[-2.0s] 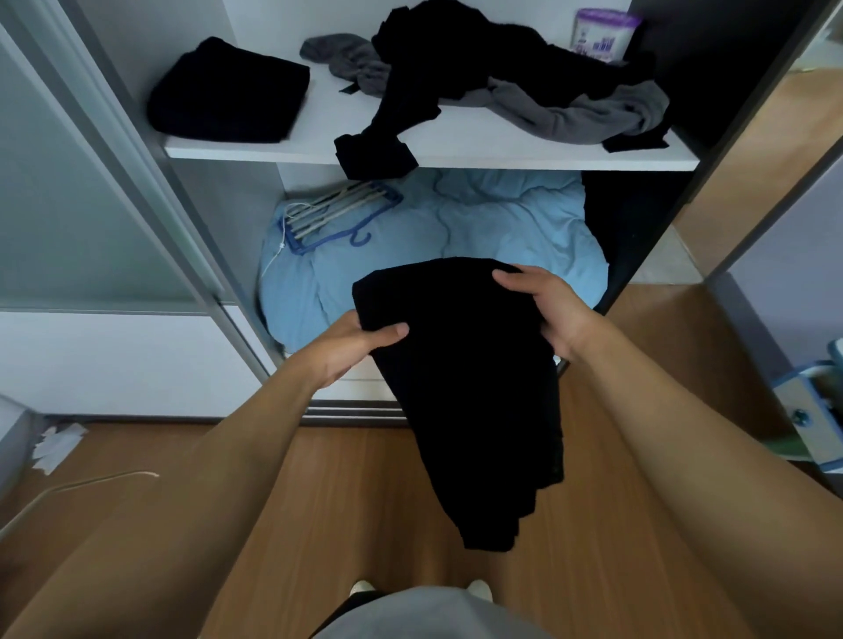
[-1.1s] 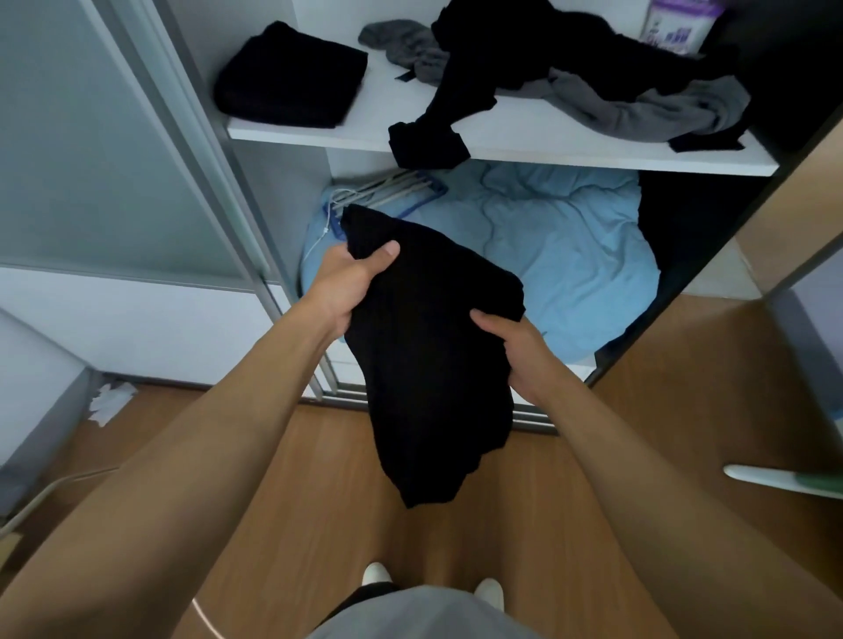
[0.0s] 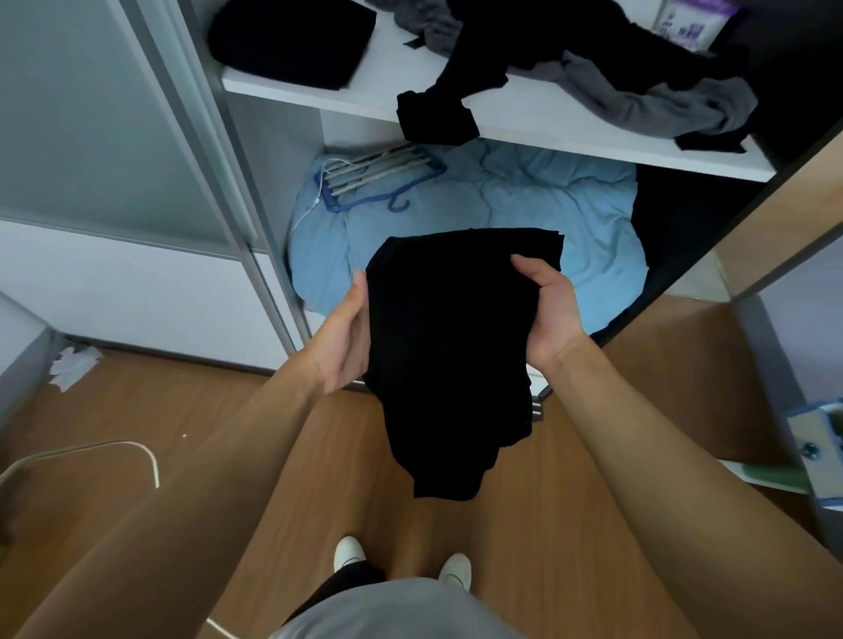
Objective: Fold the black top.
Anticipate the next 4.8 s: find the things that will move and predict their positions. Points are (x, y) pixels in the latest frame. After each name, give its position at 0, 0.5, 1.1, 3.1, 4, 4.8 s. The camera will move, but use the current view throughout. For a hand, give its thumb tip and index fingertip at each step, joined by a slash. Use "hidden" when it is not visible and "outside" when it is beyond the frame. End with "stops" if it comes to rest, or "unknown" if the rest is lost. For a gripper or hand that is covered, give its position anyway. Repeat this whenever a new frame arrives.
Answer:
black pants: (454, 349) (419, 348) (424, 345) (354, 95) outside (303, 37)
left hand: (366, 276)/(407, 288) (397, 276)/(397, 265) (378, 303)/(386, 243) (303, 111)/(351, 87) outside outside
right hand: (504, 259)/(477, 259) (473, 322)/(470, 313) (484, 329)/(523, 262) unknown

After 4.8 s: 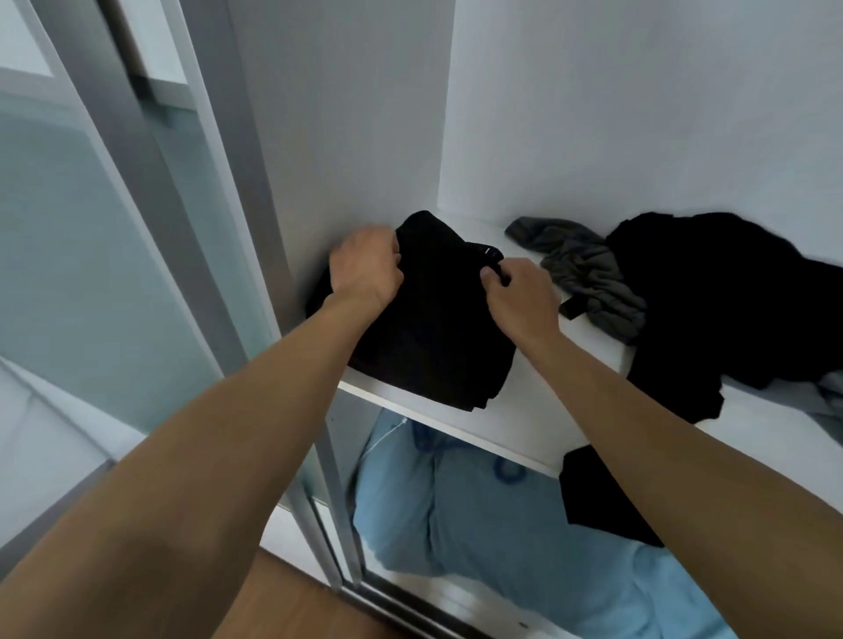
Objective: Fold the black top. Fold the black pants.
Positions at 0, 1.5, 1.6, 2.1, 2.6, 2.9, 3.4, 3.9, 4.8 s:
black pants: (432, 314) (422, 288) stops
black long-sleeved top: (705, 303) (699, 310) (703, 306) (734, 313) (779, 375) (763, 399) (590, 509) outside outside
left hand: (387, 252)/(387, 254) (678, 346)/(653, 352) (684, 346)/(675, 352) (741, 376)/(739, 380) (807, 352)/(782, 344) outside (610, 546)/(602, 556) outside outside
right hand: (488, 268)/(497, 293) (736, 390)/(735, 381) (766, 393)/(756, 388) (781, 344)/(773, 324) outside/(841, 518) outside outside outside outside

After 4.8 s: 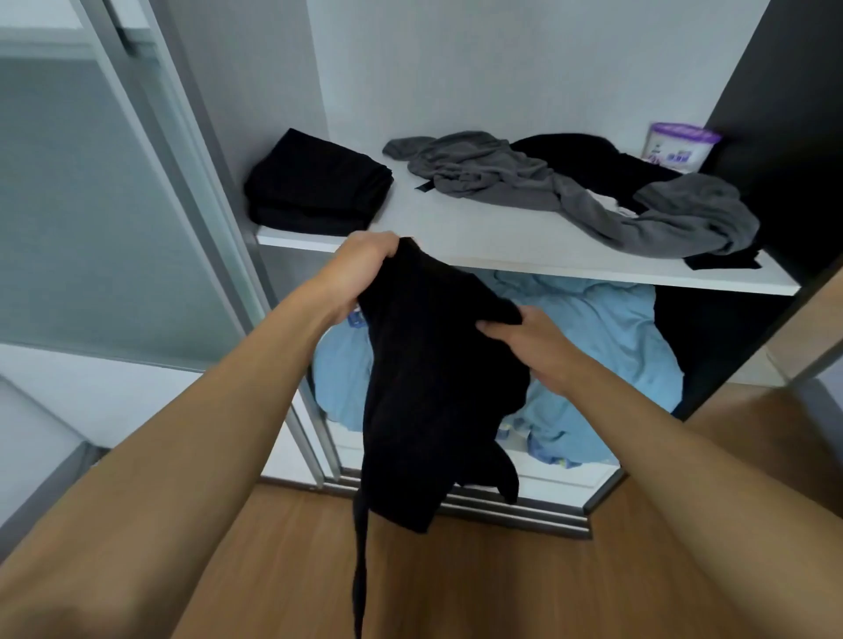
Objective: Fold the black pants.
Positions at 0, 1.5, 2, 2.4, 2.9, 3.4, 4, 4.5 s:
black long-sleeved top: (432, 375) (458, 449) (457, 420) (469, 399) (466, 409) (435, 417) (470, 413) (458, 428)
left hand: (394, 257)/(396, 264) (462, 321)/(463, 338) (419, 373)/(427, 380) (454, 419)/(460, 397) (450, 352)/(457, 354) (457, 316)/(472, 330) (455, 312)/(452, 332) (415, 301)/(415, 315)
right hand: (474, 324)/(471, 321) (506, 403)/(528, 354) (477, 317)/(474, 325) (488, 272)/(476, 277) (501, 323)/(515, 316) (441, 390)/(475, 368) (504, 345)/(507, 355) (464, 374)/(469, 328)

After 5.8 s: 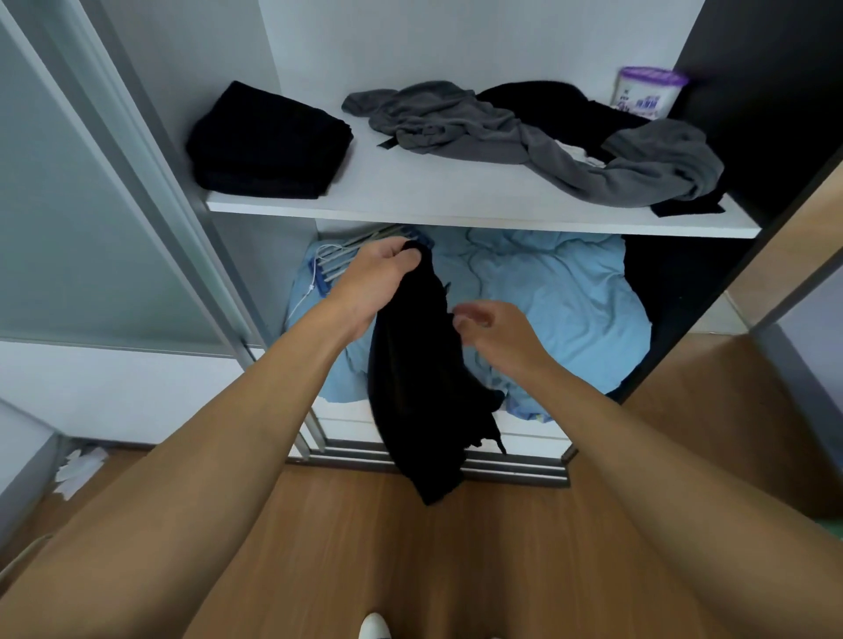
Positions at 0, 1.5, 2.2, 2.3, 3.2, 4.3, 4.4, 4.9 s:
black long-sleeved top: (421, 375) (406, 368) (415, 393) (416, 386) (441, 397) (452, 402) (451, 406) (437, 428)
left hand: (418, 256)/(427, 266) (375, 251)/(394, 250) (349, 273)/(366, 276) (362, 269)/(378, 273) (409, 304)/(417, 323) (455, 338)/(460, 343) (450, 335)/(457, 345) (432, 324)/(449, 329)
right hand: (456, 320)/(451, 314) (445, 344)/(452, 356) (467, 342)/(489, 351) (490, 298)/(512, 315) (501, 301)/(496, 324) (459, 311)/(469, 327) (469, 325)/(477, 307) (472, 321)/(459, 312)

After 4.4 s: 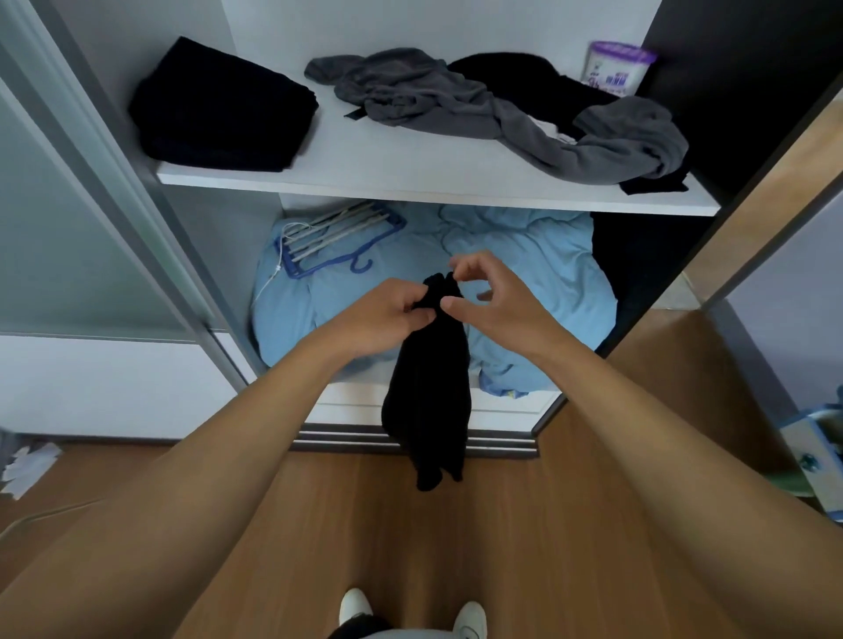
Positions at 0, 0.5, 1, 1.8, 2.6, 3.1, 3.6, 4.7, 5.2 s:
black long-sleeved top: (429, 385) (416, 408) (412, 381) (421, 375) (380, 376) (366, 359) (383, 358) (427, 364) (405, 379)
left hand: (427, 313)/(434, 323) (409, 302)/(426, 308) (394, 308)/(393, 298) (389, 370)/(385, 379) (273, 340)/(281, 340) (278, 299)/(291, 305) (296, 293)/(309, 306) (361, 380)/(356, 388) (301, 356)/(308, 367)
right hand: (446, 302)/(454, 285) (449, 298)/(437, 290) (415, 311)/(432, 323) (421, 242)/(436, 260) (455, 296)/(436, 290) (434, 296)/(445, 312) (448, 297)/(454, 304) (413, 261)/(442, 281) (428, 286)/(429, 302)

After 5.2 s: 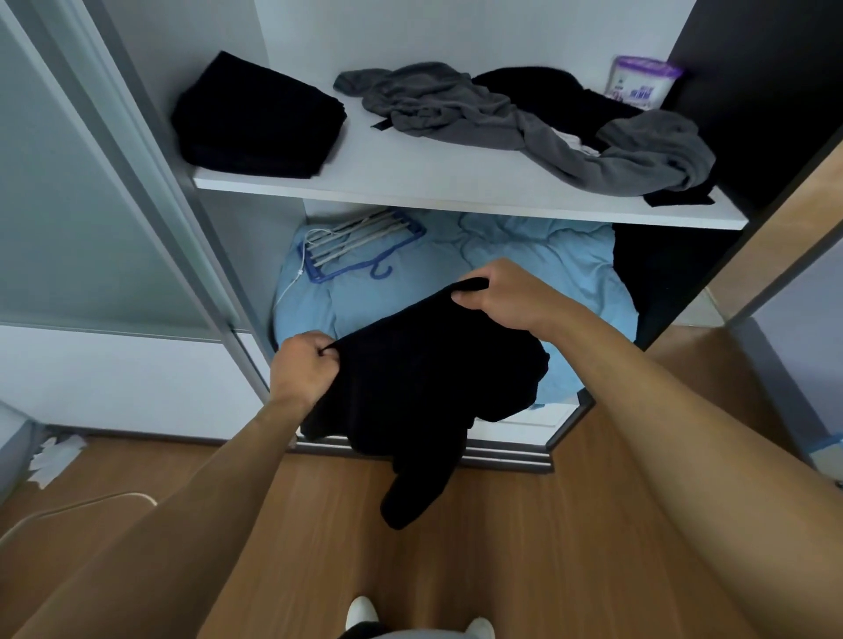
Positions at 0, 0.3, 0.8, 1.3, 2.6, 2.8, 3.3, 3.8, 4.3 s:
black long-sleeved top: (424, 382) (426, 369) (444, 365) (439, 363) (418, 427) (424, 430) (442, 396) (426, 406) (414, 404)
left hand: (323, 356)/(329, 367) (327, 365)/(330, 377) (373, 357)/(382, 366) (378, 327)/(387, 341) (348, 332)/(363, 329) (383, 333)/(393, 328) (392, 339)/(426, 344) (412, 325)/(424, 334) (387, 317)/(398, 327)
right hand: (451, 291)/(451, 307) (449, 277)/(446, 291) (460, 258)/(459, 278) (464, 260)/(470, 267) (440, 368)/(429, 379) (428, 364)/(419, 378) (449, 334)/(416, 332) (463, 290)/(463, 301) (468, 343)/(459, 348)

